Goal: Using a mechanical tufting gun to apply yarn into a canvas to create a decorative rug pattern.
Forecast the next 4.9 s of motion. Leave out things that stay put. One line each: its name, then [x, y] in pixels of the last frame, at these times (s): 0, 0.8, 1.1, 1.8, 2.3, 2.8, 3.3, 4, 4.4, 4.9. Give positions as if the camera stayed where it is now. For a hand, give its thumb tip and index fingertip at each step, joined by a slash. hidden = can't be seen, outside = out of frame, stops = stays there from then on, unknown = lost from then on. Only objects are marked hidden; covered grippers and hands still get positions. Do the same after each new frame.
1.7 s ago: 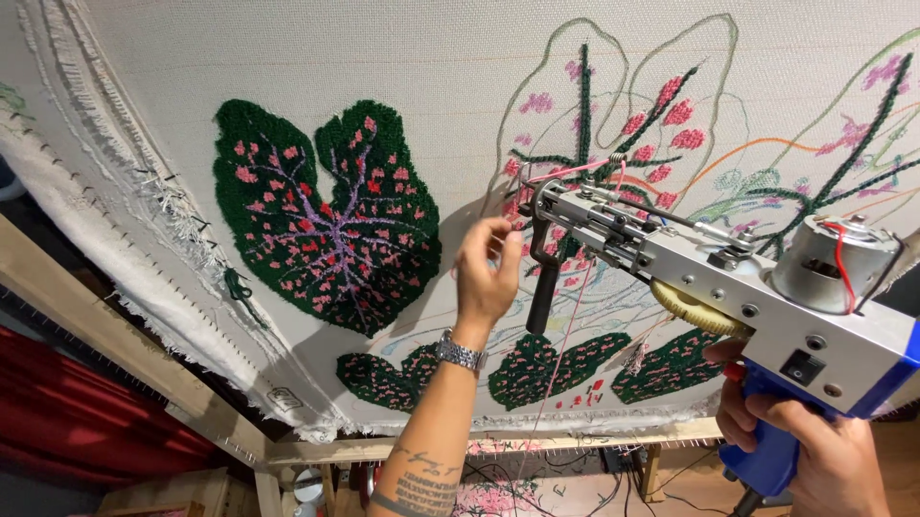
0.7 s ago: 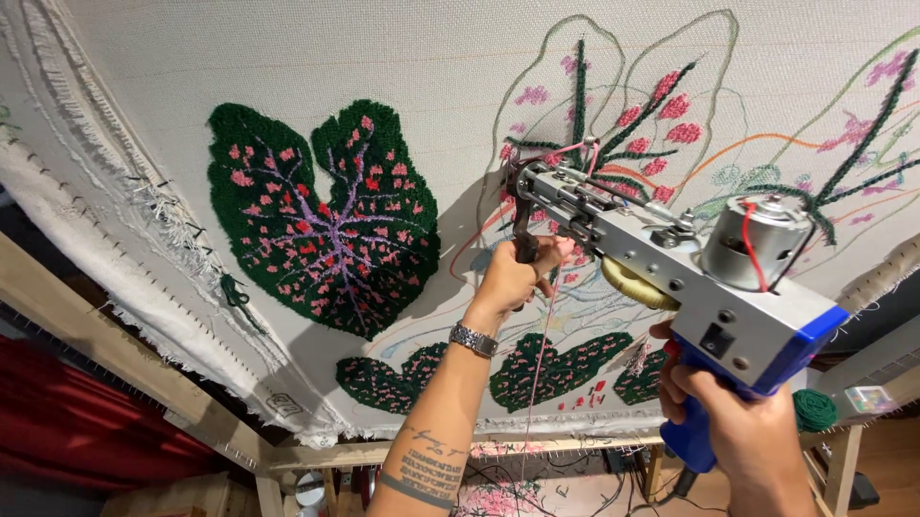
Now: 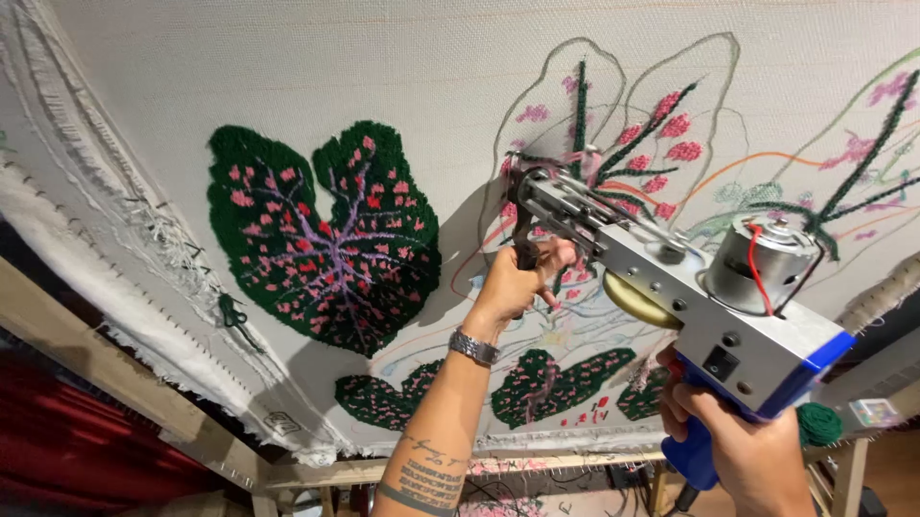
silver and blue tufting gun: [676, 292] [756, 322] [792, 331] [798, 335] [817, 338] [781, 337] [748, 335] [733, 306] [728, 297] [690, 292]
pink yarn strand: [556, 294] [620, 318] [637, 327] [634, 321] [649, 325] [620, 324] [580, 354] [565, 341] [563, 335] [563, 314]
left hand: [567, 252]/[566, 248] [620, 298]/[630, 288] [640, 314]/[646, 298] [531, 240]/[532, 241] [536, 186]/[530, 180] [601, 293]/[602, 285] [608, 315]/[617, 318] [592, 293]/[594, 296] [593, 281]/[594, 288] [584, 262]/[582, 273]
right hand: [687, 389]/[686, 352] [795, 442]/[769, 389] [820, 463]/[789, 412] [842, 467]/[800, 409] [856, 470]/[821, 412] [841, 465]/[801, 400] [786, 445]/[757, 415] [778, 424]/[740, 377] [768, 409]/[728, 365] [712, 390]/[703, 352]

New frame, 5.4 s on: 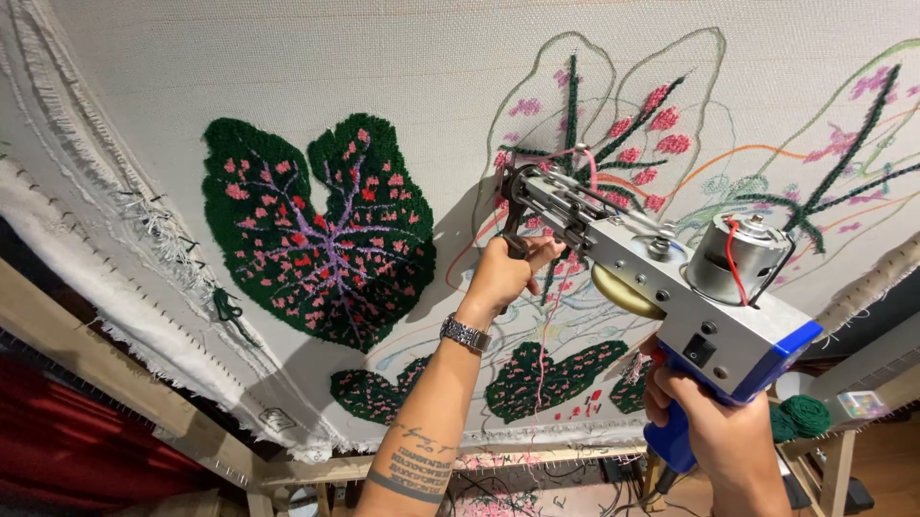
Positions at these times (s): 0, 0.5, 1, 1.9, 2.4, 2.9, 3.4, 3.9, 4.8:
silver and blue tufting gun: [657, 284] [677, 295] [727, 321] [706, 302] [703, 305] [709, 322] [753, 331] [729, 321] [714, 319]
pink yarn strand: [548, 299] [549, 302] [588, 324] [575, 322] [576, 324] [571, 340] [609, 322] [584, 322] [573, 337]
left hand: [559, 247]/[556, 246] [568, 253]/[570, 246] [599, 279]/[608, 285] [587, 291]/[592, 287] [585, 290]/[589, 288] [588, 304]/[593, 295] [515, 212]/[499, 200] [486, 222]/[478, 219] [583, 297]/[580, 278]
right hand: [668, 375]/[662, 348] [691, 387]/[684, 348] [760, 434]/[752, 398] [730, 404]/[707, 364] [722, 407]/[703, 364] [739, 425]/[722, 386] [788, 447]/[762, 406] [764, 436]/[738, 392] [750, 429]/[727, 385]

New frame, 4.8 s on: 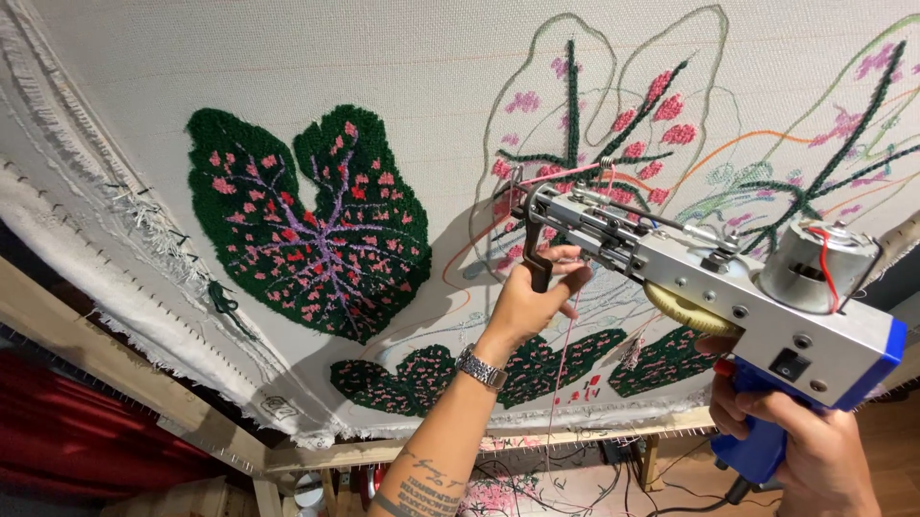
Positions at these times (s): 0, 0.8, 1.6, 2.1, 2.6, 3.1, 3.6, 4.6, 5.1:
silver and blue tufting gun: [714, 292] [713, 290] [666, 280] [672, 279] [678, 262] [745, 278] [799, 301] [756, 278] [746, 270]
pink yarn strand: [572, 313] [573, 313] [552, 291] [563, 290] [556, 274] [611, 290] [630, 301] [591, 307] [588, 300]
left hand: [582, 273]/[579, 254] [583, 281]/[582, 266] [567, 241]/[562, 244] [573, 242]/[566, 234] [575, 231]/[569, 222] [609, 253]/[620, 245] [638, 271]/[645, 259] [599, 271]/[603, 266] [593, 267]/[603, 266]
right hand: [749, 399]/[727, 357] [750, 401]/[726, 354] [673, 367]/[671, 330] [677, 364]/[671, 333] [688, 354]/[684, 318] [774, 389]/[754, 342] [831, 417]/[788, 357] [790, 383]/[751, 343] [777, 376]/[732, 328]

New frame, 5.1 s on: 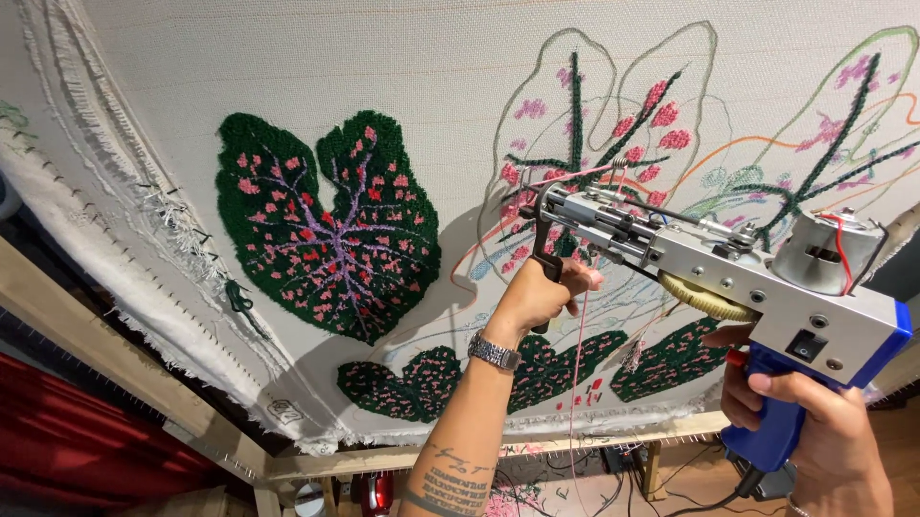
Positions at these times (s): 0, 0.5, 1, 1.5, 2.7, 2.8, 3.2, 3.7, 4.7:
silver and blue tufting gun: [733, 283] [713, 273] [659, 291] [667, 300] [686, 294] [691, 300] [727, 304] [725, 298] [680, 282]
pink yarn strand: [584, 313] [586, 306] [575, 305] [576, 310] [566, 296] [565, 303] [620, 308] [601, 307] [573, 306]
left hand: [588, 281]/[597, 281] [598, 273]/[595, 272] [577, 257]/[577, 256] [572, 262]/[572, 262] [577, 255]/[582, 248] [582, 260]/[585, 252] [613, 271]/[605, 259] [604, 283]/[610, 279] [590, 261]/[589, 265]
right hand: [765, 384]/[722, 339] [745, 376]/[710, 337] [672, 376]/[665, 337] [680, 388]/[675, 355] [698, 387]/[688, 346] [705, 392]/[694, 348] [765, 420]/[750, 380] [767, 411]/[748, 371] [711, 375]/[693, 340]

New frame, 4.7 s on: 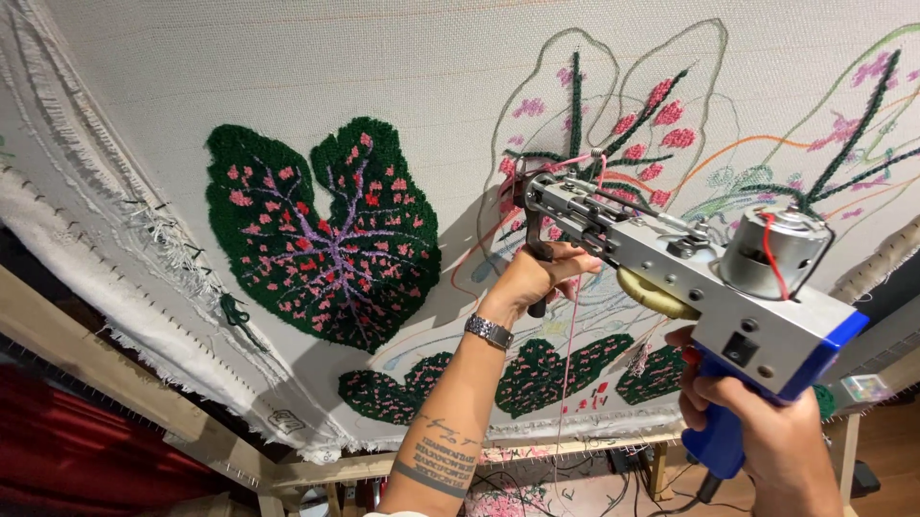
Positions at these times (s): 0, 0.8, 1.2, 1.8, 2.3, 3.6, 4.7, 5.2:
silver and blue tufting gun: [686, 283] [687, 278] [739, 298] [804, 319] [823, 325] [724, 317] [753, 303] [742, 302]
pink yarn strand: [575, 307] [578, 295] [607, 311] [649, 313] [676, 318] [582, 354] [588, 329] [584, 327]
left hand: [592, 262]/[592, 265] [589, 246]/[594, 239] [614, 269]/[624, 268] [619, 273]/[625, 260] [538, 187]/[522, 183] [578, 330]/[585, 309] [604, 271]/[603, 279] [598, 264]/[598, 277]
right hand: [718, 379]/[700, 343] [705, 373]/[697, 333] [783, 415]/[757, 368] [851, 454]/[808, 382] [862, 463]/[812, 400] [762, 396]/[720, 370] [793, 401]/[759, 366] [776, 402]/[739, 366]

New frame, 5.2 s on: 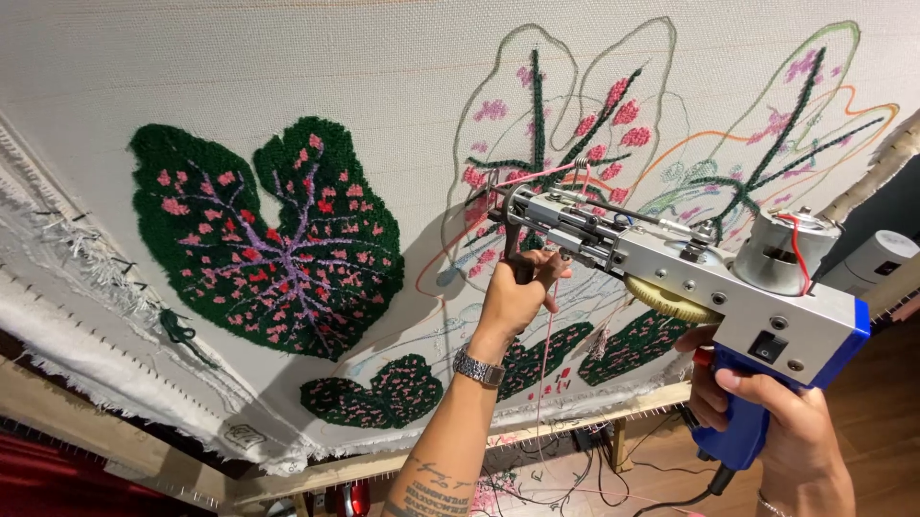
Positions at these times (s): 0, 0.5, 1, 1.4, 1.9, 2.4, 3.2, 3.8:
silver and blue tufting gun: [694, 284] [658, 283] [649, 279] [659, 281] [725, 295] [713, 305] [663, 282] [666, 279]
pink yarn strand: [549, 319] [548, 301] [542, 296] [547, 294] [578, 314] [579, 325] [562, 305] [562, 296]
left hand: [558, 256]/[559, 268] [548, 249]/[547, 248] [542, 244]/[546, 242] [552, 243]/[547, 243] [588, 264]/[601, 268] [584, 279]/[596, 282] [564, 254]/[559, 264] [561, 245]/[567, 243]
right hand: [731, 377]/[695, 345] [677, 372]/[661, 339] [664, 372]/[653, 333] [678, 376]/[662, 341] [762, 413]/[736, 366] [758, 426]/[727, 373] [689, 382]/[673, 338] [683, 374]/[664, 338]

